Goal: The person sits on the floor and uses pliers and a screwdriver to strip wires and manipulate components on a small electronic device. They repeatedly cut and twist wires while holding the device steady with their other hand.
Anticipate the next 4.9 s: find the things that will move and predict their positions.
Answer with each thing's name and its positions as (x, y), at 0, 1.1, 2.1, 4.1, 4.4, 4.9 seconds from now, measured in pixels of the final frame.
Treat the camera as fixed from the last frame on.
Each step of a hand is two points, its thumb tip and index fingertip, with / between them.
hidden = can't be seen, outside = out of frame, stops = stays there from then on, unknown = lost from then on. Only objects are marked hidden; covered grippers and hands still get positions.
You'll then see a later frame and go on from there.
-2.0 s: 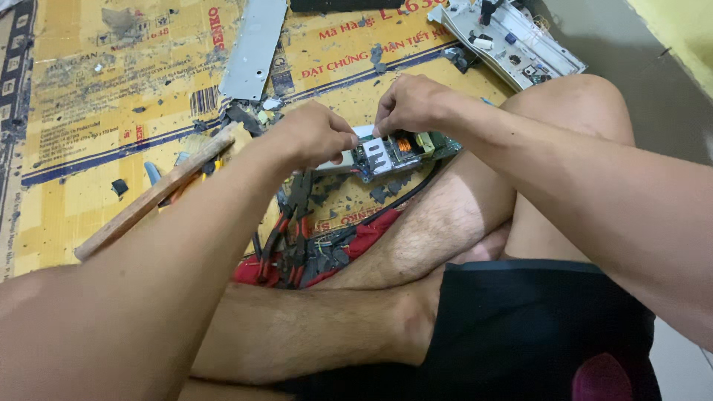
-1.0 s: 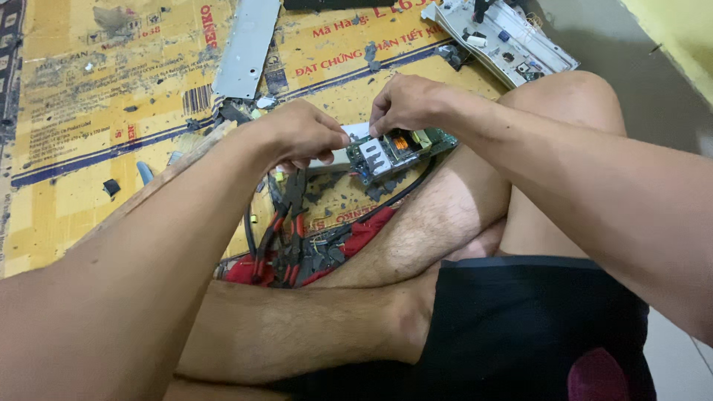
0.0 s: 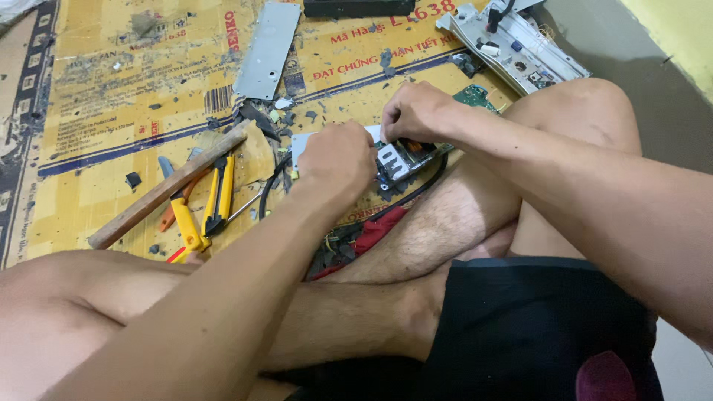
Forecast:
green circuit board with heat sink: (423, 143) (422, 145) (422, 137) (447, 121) (424, 135) (423, 136)
left hand: (361, 152)/(369, 156) (347, 161)/(352, 161) (341, 167)/(345, 167) (425, 127)/(416, 129) (347, 168)/(345, 182) (337, 157)/(352, 156)
right hand: (384, 133)/(383, 136) (382, 140)/(401, 126) (384, 178)/(385, 129) (384, 164)/(392, 134) (366, 176)/(382, 124) (366, 174)/(373, 122)

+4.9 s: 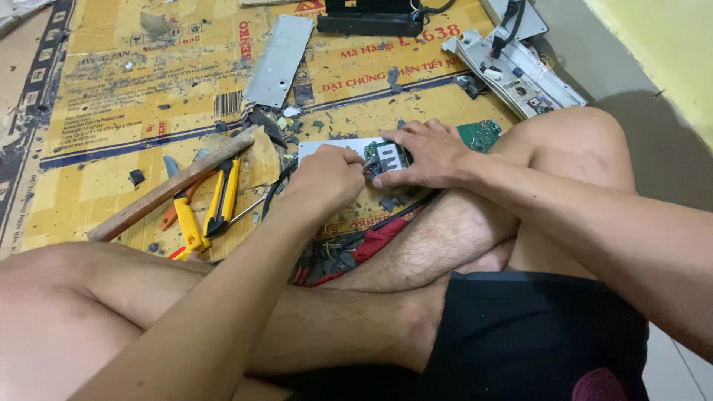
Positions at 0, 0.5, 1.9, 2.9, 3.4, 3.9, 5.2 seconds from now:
green circuit board with heat sink: (430, 149) (444, 139) (471, 138) (430, 149) (424, 127) (416, 135) (408, 121)
small metal screwdriver: (365, 166) hidden hidden (361, 156) (322, 176) (339, 148) hidden
left hand: (348, 164)/(361, 164) (411, 137)/(405, 142) (443, 131)/(419, 153) (351, 156)/(360, 157) (318, 186)/(321, 175) (335, 154)/(338, 154) (358, 138)/(353, 133)
right hand: (374, 182)/(382, 133) (389, 189)/(392, 149) (390, 186)/(385, 154) (370, 178)/(386, 136) (382, 157)/(396, 107) (363, 163)/(386, 124) (367, 143)/(395, 122)

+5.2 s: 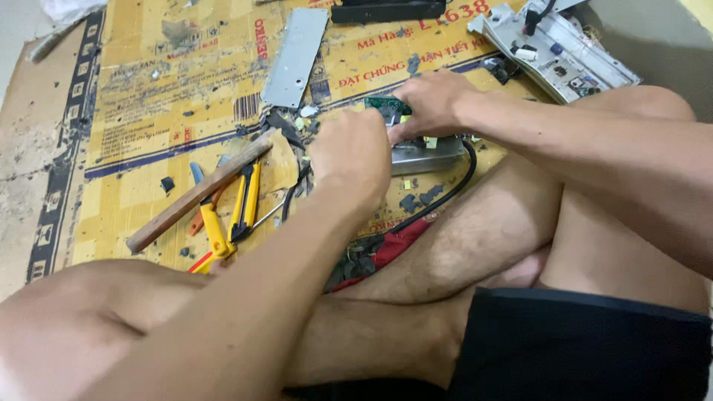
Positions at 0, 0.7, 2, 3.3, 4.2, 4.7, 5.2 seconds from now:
green circuit board with heat sink: (429, 118) (441, 133) (448, 132) (417, 142) (414, 151) stops
small metal screwdriver: hidden (374, 149) hidden (339, 204) (345, 207) stops
left hand: (373, 143)/(369, 137) (367, 143)/(361, 157) (365, 160)/(362, 148) (335, 212)/(346, 214) (344, 216)/(353, 219) stops
right hand: (385, 144)/(415, 119) (378, 156)/(408, 141) (379, 150)/(408, 133) (364, 142)/(391, 120) (379, 152)/(406, 146) (375, 150)/(393, 138) (381, 151)/(409, 149)

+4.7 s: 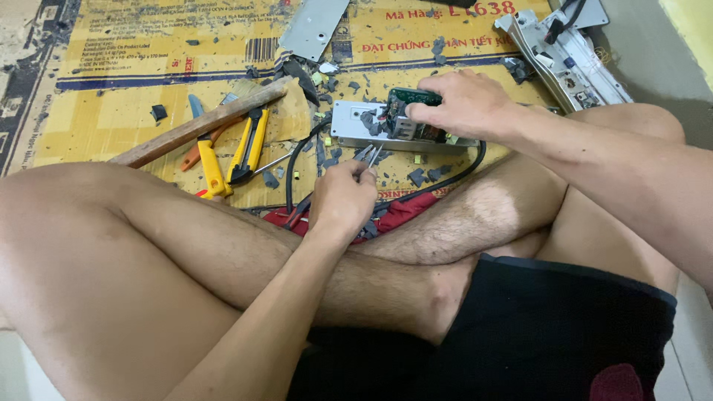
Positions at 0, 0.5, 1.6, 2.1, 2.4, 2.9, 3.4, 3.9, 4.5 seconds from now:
green circuit board with heat sink: (446, 119) (444, 119) (447, 118) (445, 118) (446, 118) (446, 120) (451, 119) (457, 115) (475, 116)
small metal screwdriver: (370, 163) (370, 164) (375, 166) (376, 166) (377, 168) (369, 170) (368, 159) (404, 117) (412, 121)
left hand: (370, 169)/(371, 173) (370, 169)/(371, 173) (371, 173)/(375, 178) (372, 175)/(373, 177) (374, 176)/(375, 175) (371, 178)/(367, 174) (371, 169)/(368, 161) (396, 120)/(402, 118) (408, 108)/(395, 113)
right hand: (409, 110)/(422, 105) (413, 113)/(439, 117) (408, 110)/(416, 93) (410, 109)/(433, 122) (408, 109)/(441, 117) (410, 114)/(417, 89) (413, 113)/(429, 126) (404, 128)/(418, 118) (416, 126)/(431, 116)

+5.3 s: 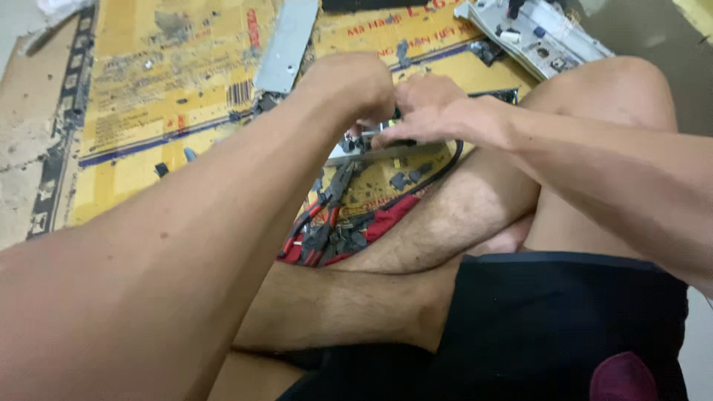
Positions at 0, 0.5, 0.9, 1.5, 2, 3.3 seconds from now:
green circuit board with heat sink: (437, 114) (419, 104) (426, 106) (429, 111) stops
small metal screwdriver: (370, 134) (381, 114) (373, 121) (364, 131) (369, 129) hidden
left hand: (369, 122)/(368, 124) (378, 128)/(369, 137) (359, 118)/(366, 124) (355, 140)/(365, 134) (340, 135)/(374, 132) (345, 121)/(344, 143)
right hand: (369, 145)/(404, 124) (375, 126)/(374, 84) (370, 131)/(394, 98) (365, 141)/(380, 98) (365, 141)/(377, 89) (365, 141)/(375, 88)

